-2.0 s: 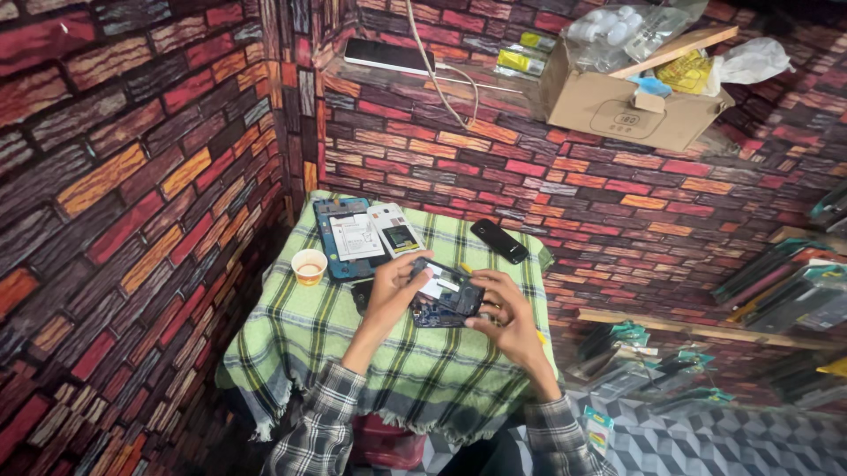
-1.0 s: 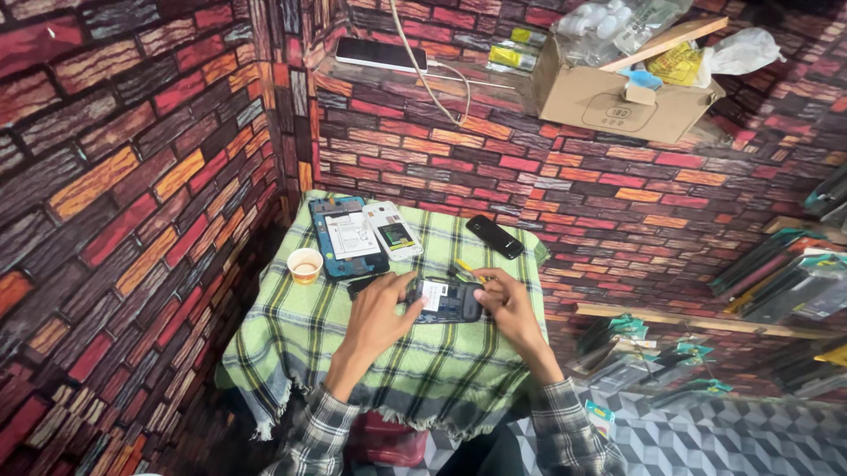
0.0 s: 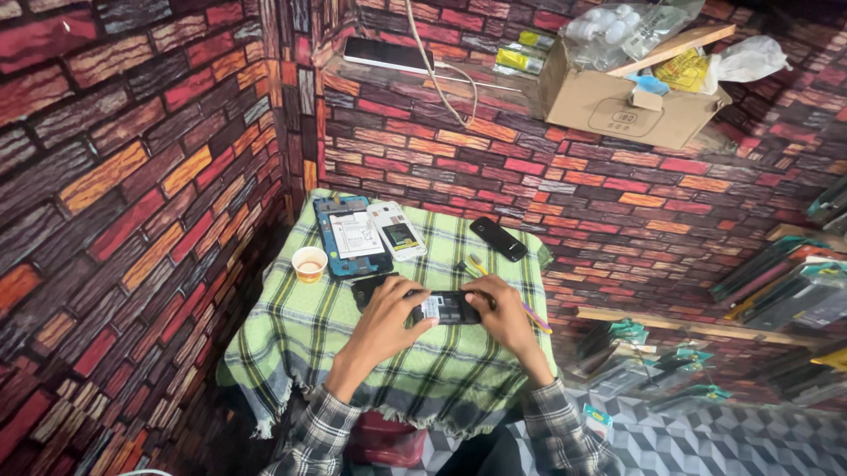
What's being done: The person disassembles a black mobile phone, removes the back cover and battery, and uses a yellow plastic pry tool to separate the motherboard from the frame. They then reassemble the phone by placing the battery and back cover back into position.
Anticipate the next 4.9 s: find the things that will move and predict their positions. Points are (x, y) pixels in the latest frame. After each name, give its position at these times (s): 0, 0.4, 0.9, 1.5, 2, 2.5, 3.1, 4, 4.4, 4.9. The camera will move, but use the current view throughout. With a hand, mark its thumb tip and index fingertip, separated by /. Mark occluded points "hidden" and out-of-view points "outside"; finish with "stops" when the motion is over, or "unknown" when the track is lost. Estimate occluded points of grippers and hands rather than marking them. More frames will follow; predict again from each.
black phone mid-frame with white label: (447, 308) (445, 306) (445, 305) (450, 296) (452, 290) (450, 289) (446, 292) (450, 305) stops
phone body with blue motherboard: hidden hidden hidden (451, 304) (453, 296) (450, 296) (446, 297) (450, 319) stops
left hand: (433, 323)/(425, 294) (433, 321)/(425, 294) (432, 327)/(426, 294) (433, 308)/(426, 296) (430, 302)/(437, 281) (422, 300)/(433, 285) (428, 300)/(430, 286) (432, 332)/(436, 309) (437, 330)/(437, 297) (438, 326)/(433, 305)
right hand: (469, 298)/(465, 287) (469, 318)/(465, 291) (465, 325)/(463, 289) (463, 309)/(464, 285) (463, 302)/(466, 287) (466, 302)/(465, 284) (468, 299)/(468, 285) (462, 331)/(460, 307) (465, 326)/(463, 294) (467, 332)/(463, 304)

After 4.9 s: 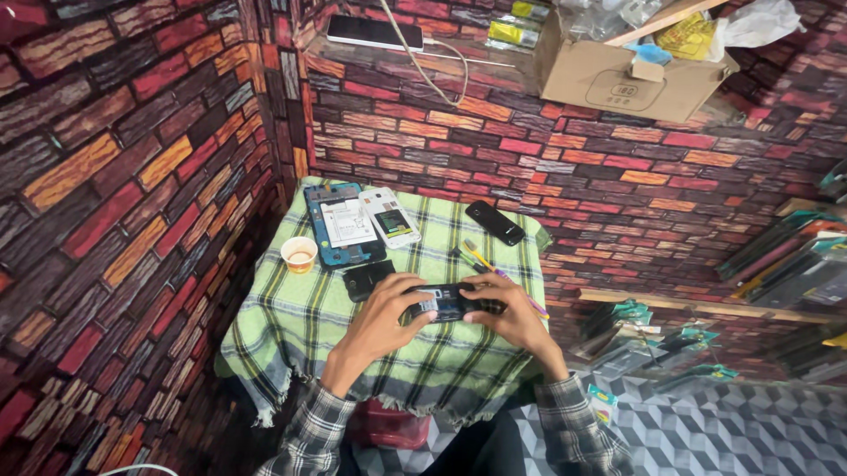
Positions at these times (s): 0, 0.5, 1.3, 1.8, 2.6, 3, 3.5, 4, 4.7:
black phone mid-frame with white label: (445, 301) (446, 304) (446, 307) (446, 305) (426, 268) (431, 261) (433, 264) (432, 270) (437, 276)
small black phone component: hidden hidden hidden hidden (472, 310) (480, 290) (486, 276) (462, 261) (459, 263)
left hand: (433, 317)/(427, 296) (430, 328)/(429, 297) (430, 329)/(433, 298) (431, 315)/(429, 299) (401, 270)/(405, 270) (405, 259)/(410, 261) (409, 261)/(413, 264) (413, 266)/(416, 267) (416, 271)/(418, 273)
right hand: (464, 322)/(459, 293) (464, 330)/(461, 295) (466, 328)/(460, 298) (476, 319)/(469, 290) (464, 330)/(467, 300) (484, 296)/(477, 282) (502, 269)/(495, 280) (468, 268)/(470, 247) (459, 269)/(460, 248)

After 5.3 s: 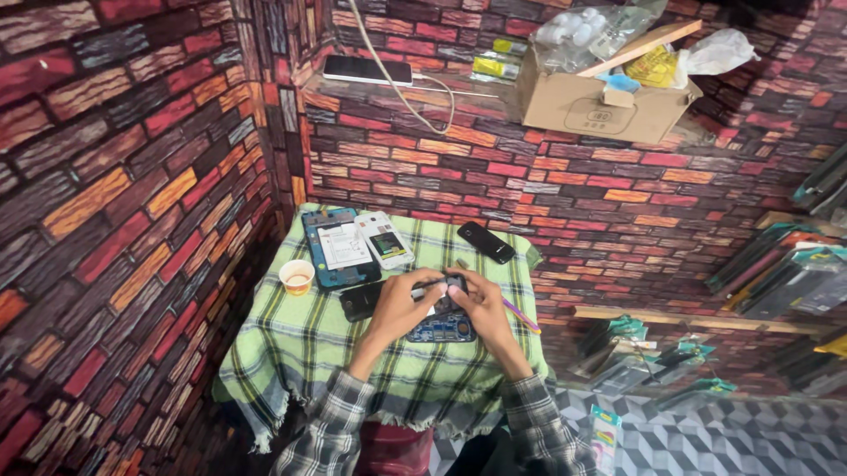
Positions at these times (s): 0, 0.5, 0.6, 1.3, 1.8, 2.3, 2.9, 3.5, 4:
black phone mid-frame with white label: (437, 292) (442, 292) (442, 291) (438, 290) (439, 287) (443, 286) (445, 287) (449, 295) (440, 312)
left hand: (442, 288)/(440, 276) (454, 285)/(450, 274) (454, 286)/(449, 277) (447, 276)/(442, 271) (446, 273)/(440, 267) (450, 274)/(443, 271) (452, 276)/(445, 272) (459, 293)/(461, 282) (429, 322)/(425, 294)
right hand: (453, 290)/(447, 271) (463, 282)/(454, 268) (462, 281)/(453, 268) (460, 291)/(454, 278) (460, 298)/(455, 278) (459, 294)/(454, 280) (460, 294)/(456, 281) (463, 297)/(465, 282) (472, 320)/(470, 309)

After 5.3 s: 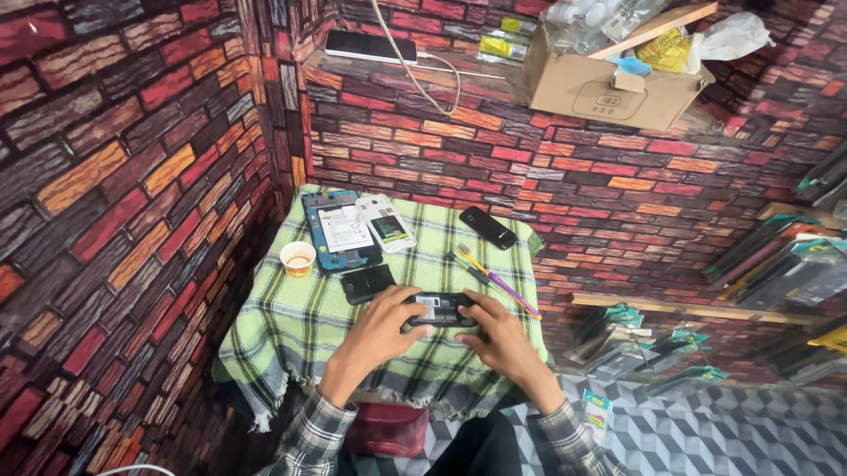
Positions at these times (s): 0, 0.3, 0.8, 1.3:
black phone mid-frame with white label: (441, 308) (440, 308) (448, 293) (445, 287)
phone body with blue motherboard: (441, 317) (440, 317) (448, 298) (445, 294)
left hand: (426, 328)/(423, 311) (425, 328)/(424, 303) (431, 296)/(428, 289) (433, 295)/(433, 276)
right hand: (457, 339)/(461, 310) (456, 334)/(463, 311) (463, 301)/(465, 285) (455, 296)/(462, 288)

